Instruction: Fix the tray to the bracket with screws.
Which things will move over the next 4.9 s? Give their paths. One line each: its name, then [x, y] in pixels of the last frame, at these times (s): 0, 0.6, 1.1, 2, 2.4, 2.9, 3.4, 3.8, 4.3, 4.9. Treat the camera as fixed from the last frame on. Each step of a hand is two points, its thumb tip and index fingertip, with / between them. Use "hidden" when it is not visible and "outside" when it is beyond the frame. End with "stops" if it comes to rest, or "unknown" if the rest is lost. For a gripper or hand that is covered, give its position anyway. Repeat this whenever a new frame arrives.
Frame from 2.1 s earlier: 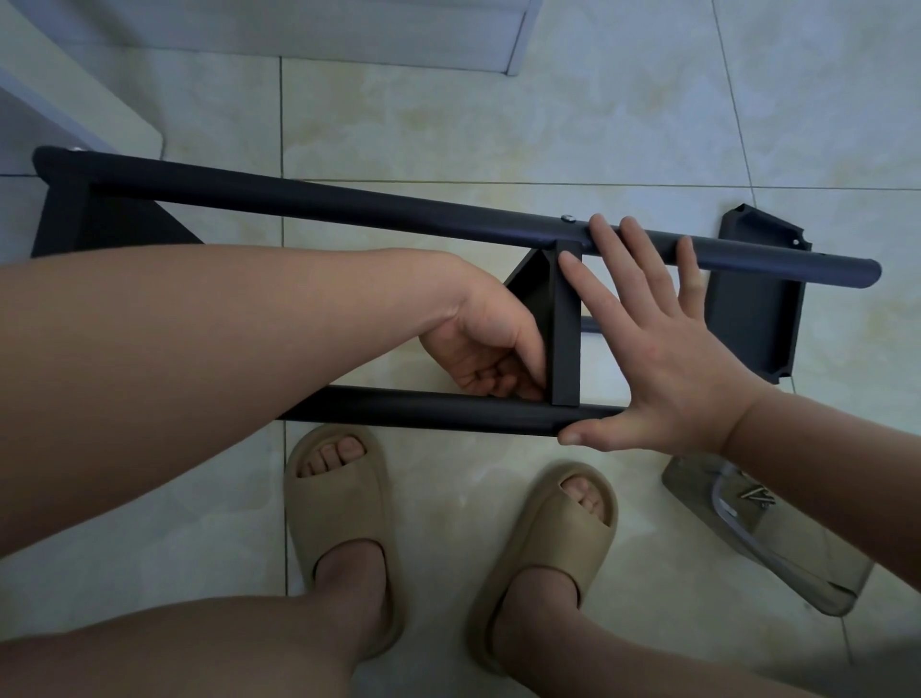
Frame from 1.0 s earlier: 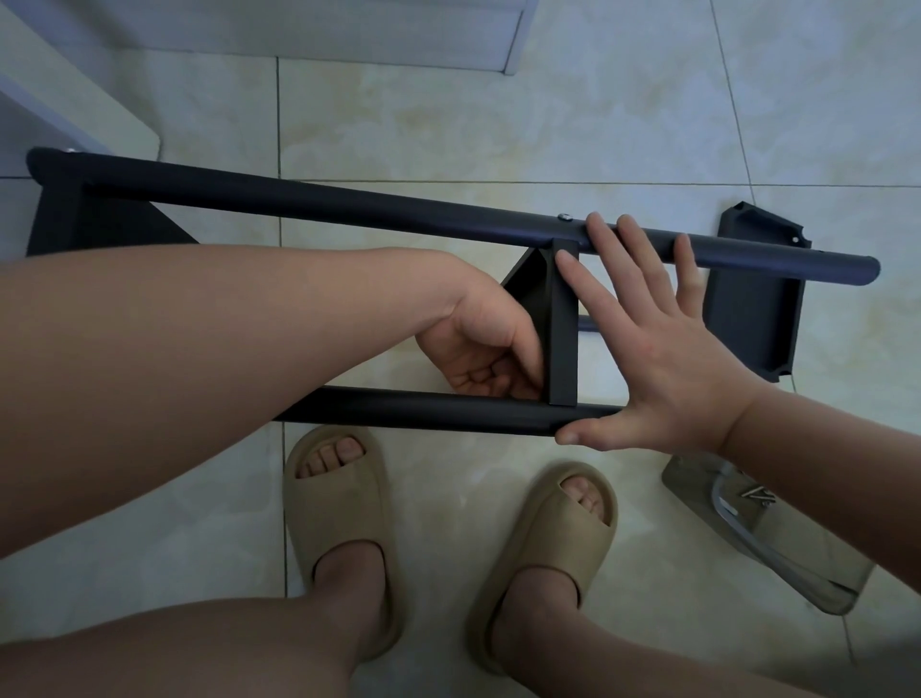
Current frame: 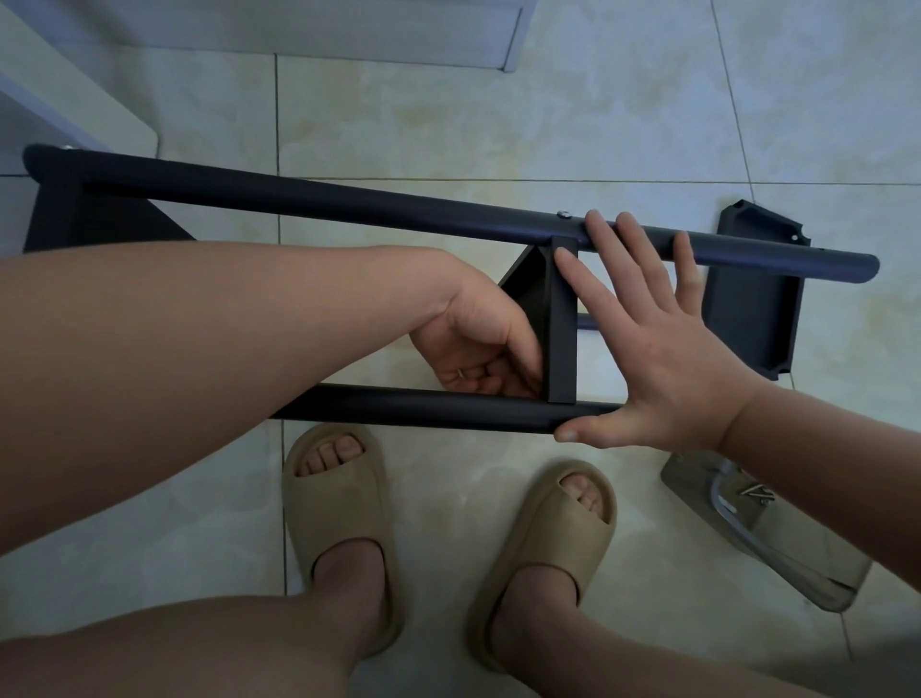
black metal rack frame with trays: [551, 322] [551, 322] [550, 322] [551, 321] [551, 321] [551, 323] [551, 322] [545, 330] [543, 362] [508, 320]
left hand: [533, 393]/[533, 403] [530, 393]/[542, 396] [533, 391]/[535, 400] [530, 400]/[536, 398] [531, 391]/[541, 393] [531, 397]/[534, 400] [528, 392]/[541, 392] [507, 370]/[505, 377] [490, 446]/[464, 426] [441, 201]/[485, 181]
right hand: [540, 422]/[558, 253] [539, 421]/[558, 254] [540, 422]/[556, 252] [540, 422]/[556, 252] [541, 422]/[557, 253] [540, 422]/[557, 253] [541, 423]/[556, 255] [547, 427]/[558, 255] [559, 427]/[581, 287] [573, 285]/[604, 180]

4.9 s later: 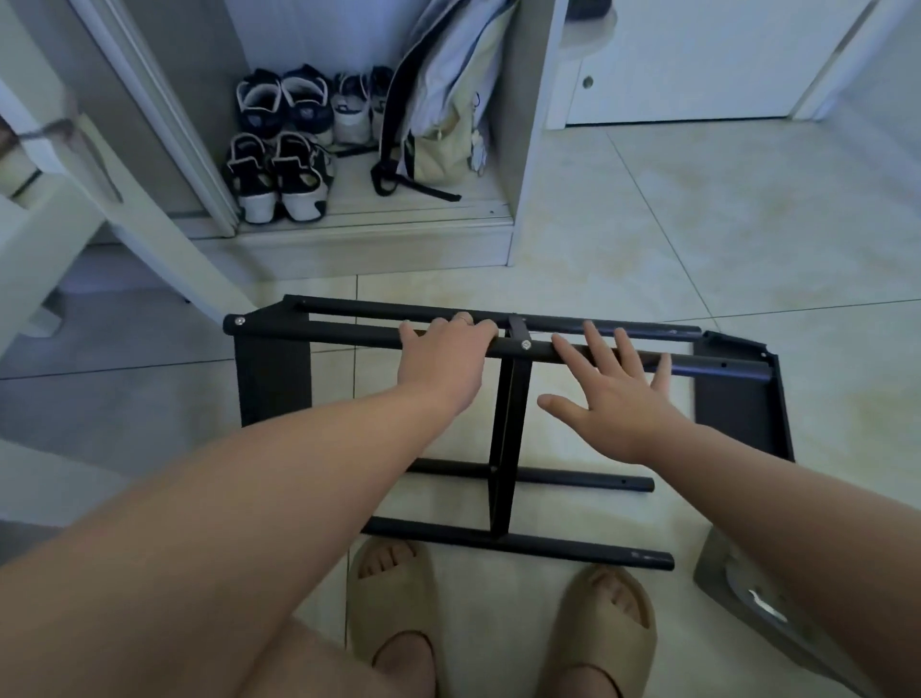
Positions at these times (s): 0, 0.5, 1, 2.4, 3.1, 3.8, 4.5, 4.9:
black metal rack frame with trays: [509, 420] [498, 393] [495, 384] [495, 377] [494, 354] stops
left hand: [461, 353]/[486, 339] [449, 306]/[466, 295] [488, 355]/[477, 345] [511, 418]/[489, 438] [515, 390]/[496, 367] [726, 543]/[719, 496] [740, 563]/[735, 555] [729, 554]/[707, 541]
right hand: [541, 392]/[554, 333] [505, 310]/[513, 281] [513, 362]/[514, 326] [544, 446]/[541, 435] [563, 441]/[565, 403] [796, 582]/[795, 542] [752, 559]/[747, 549] [778, 567]/[783, 568]

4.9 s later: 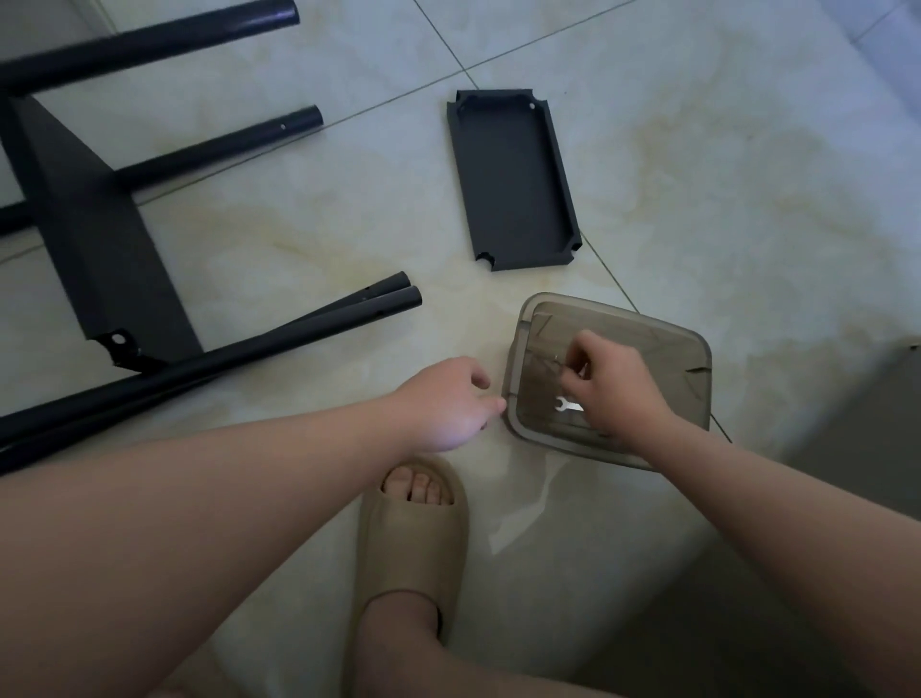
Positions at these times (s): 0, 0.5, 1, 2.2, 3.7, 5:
black metal rack frame with trays: [94, 237] [94, 237] [94, 237] [77, 247] stops
silver screw: [554, 361] [347, 302] [106, 343] [94, 397] [90, 387] [101, 380]
left hand: [505, 393]/[488, 381] [275, 358]/[273, 355] [35, 350]/[55, 351] [74, 399]/[83, 385] [66, 397]/[72, 388] [73, 399]/[81, 391]
right hand: [569, 372]/[573, 373] [345, 312]/[355, 302] [135, 343]/[103, 346] [120, 419]/[112, 416] [103, 397]/[103, 402] [98, 379]/[131, 331]

